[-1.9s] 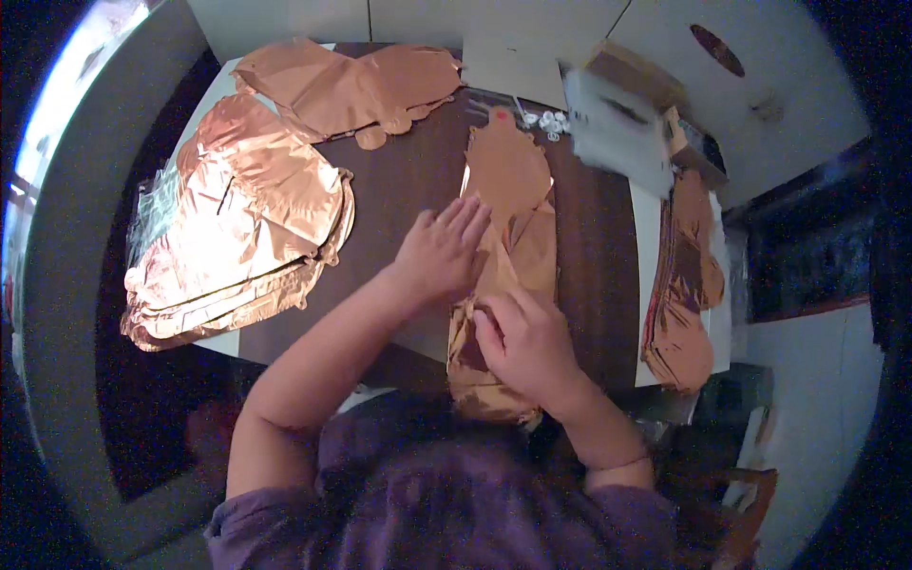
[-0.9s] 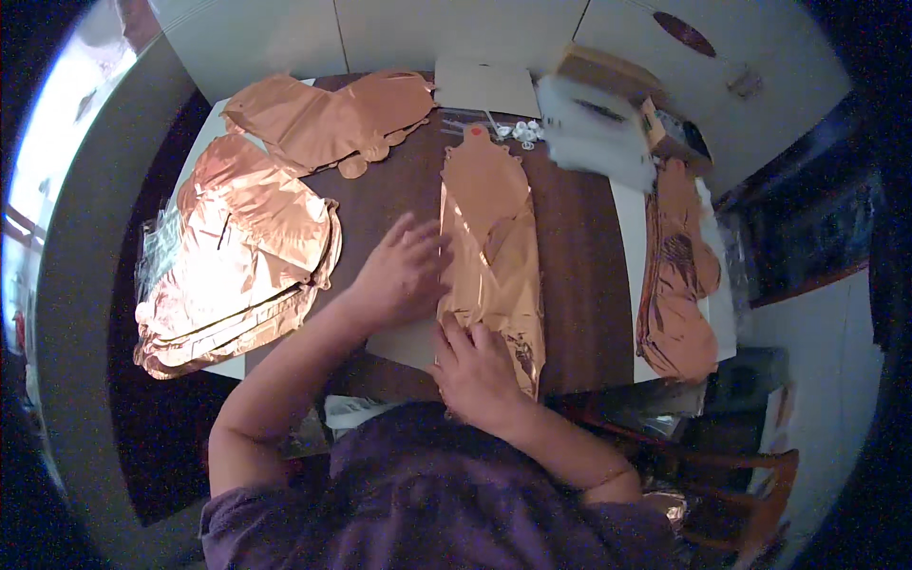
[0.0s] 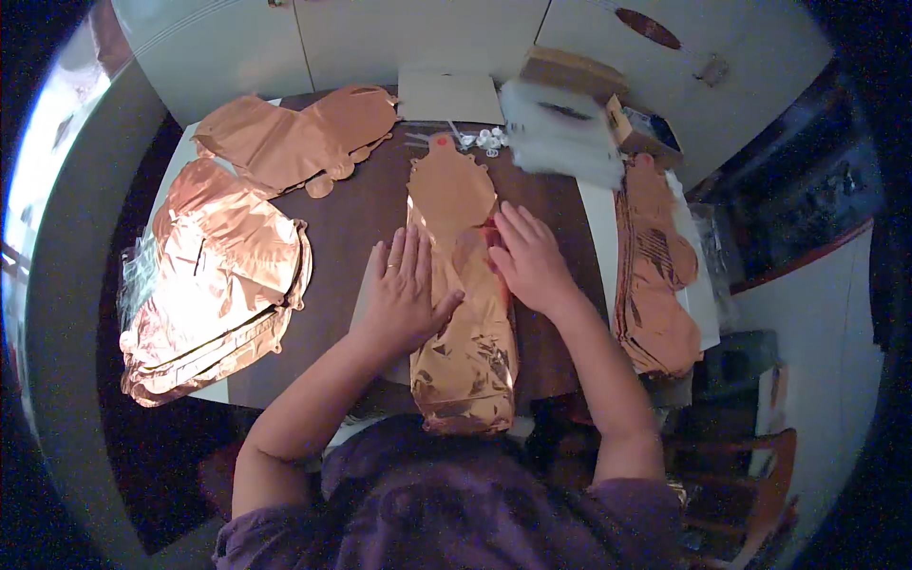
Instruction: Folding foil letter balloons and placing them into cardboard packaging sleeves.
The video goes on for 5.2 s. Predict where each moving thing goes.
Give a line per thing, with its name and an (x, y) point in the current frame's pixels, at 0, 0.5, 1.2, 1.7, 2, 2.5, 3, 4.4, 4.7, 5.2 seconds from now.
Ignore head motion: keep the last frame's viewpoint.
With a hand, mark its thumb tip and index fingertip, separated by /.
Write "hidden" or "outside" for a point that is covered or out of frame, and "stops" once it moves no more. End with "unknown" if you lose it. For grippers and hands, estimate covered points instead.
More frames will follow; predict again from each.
left hand: (457, 292)/(422, 235) (461, 296)/(421, 238) (463, 292)/(422, 234) (462, 291)/(423, 233) (464, 295)/(427, 234) (464, 294)/(424, 234) (467, 294)/(426, 234) (501, 295)/(499, 269) (494, 241)/(489, 222) (478, 214)/(478, 184)
right hand: (495, 250)/(501, 214) (481, 269)/(494, 216) (479, 279)/(493, 225) (470, 329)/(485, 263) (466, 327)/(487, 264) (462, 329)/(482, 264) (459, 324)/(481, 262) (471, 361)/(489, 304) stops

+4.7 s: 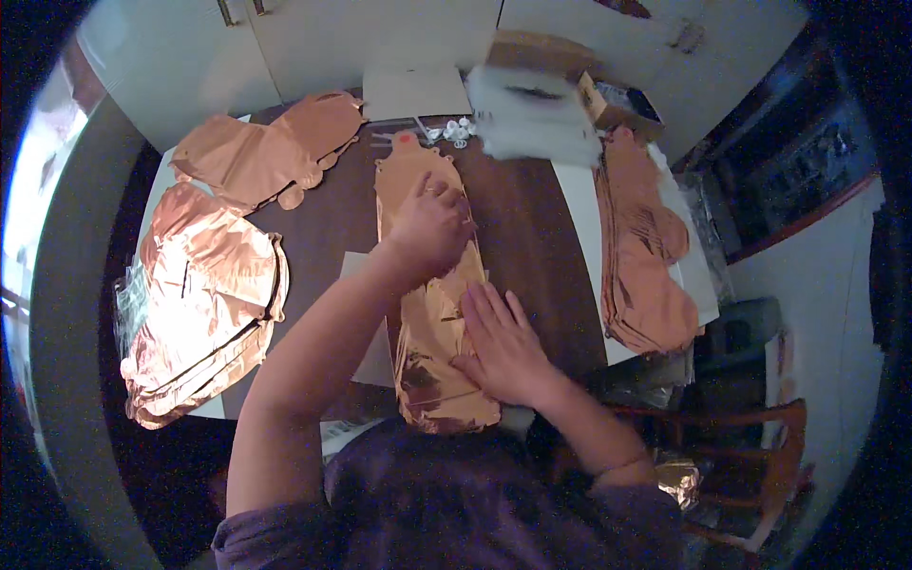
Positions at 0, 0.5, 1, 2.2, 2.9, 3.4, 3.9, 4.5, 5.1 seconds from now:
folded rose-gold foil letter balloon: (435, 285) (431, 282) (421, 284) (442, 304) (415, 220) (422, 316) (433, 308) (445, 313) (446, 324)
cardboard FALL packaging card: (373, 335) (373, 335) (343, 300) (360, 368) (457, 306) (475, 286) (456, 303) (461, 302) (456, 315)
left hand: (470, 232)/(463, 214) (449, 207)/(447, 177) (418, 329)/(400, 263) (330, 425)/(335, 387) (407, 365)/(419, 320) (427, 405)/(414, 360) (406, 373)/(408, 330) (401, 368)/(413, 322) (397, 402)/(417, 353)
right hand: (454, 358)/(469, 297) (455, 358)/(467, 295) (445, 354)/(457, 291) (476, 369)/(483, 323) (539, 344)/(517, 316) (475, 336)/(475, 305) (498, 421)/(485, 363) (500, 402)/(487, 382) (500, 405)/(491, 388)

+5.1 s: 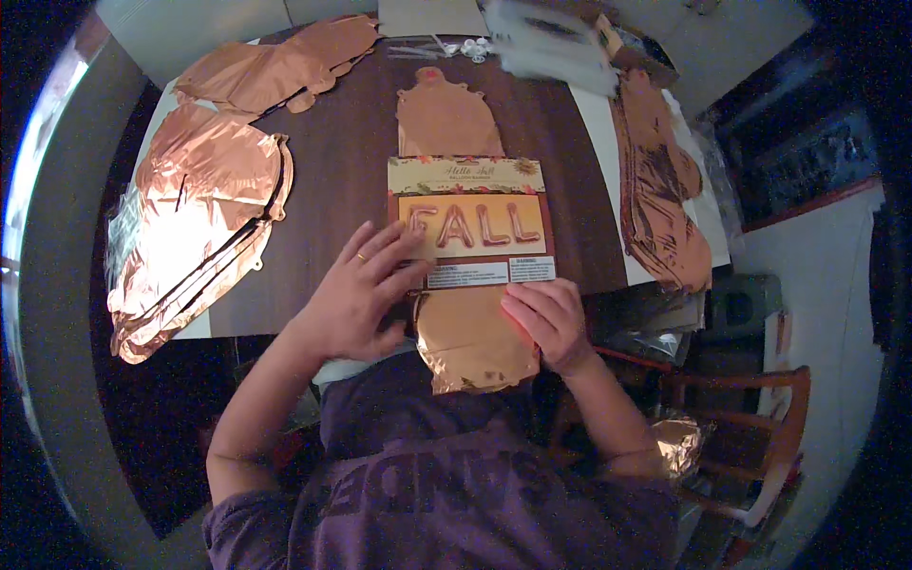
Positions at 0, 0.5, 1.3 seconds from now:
right hand: (515, 324)/(506, 302) (520, 301)/(513, 274) (514, 313)/(517, 279)

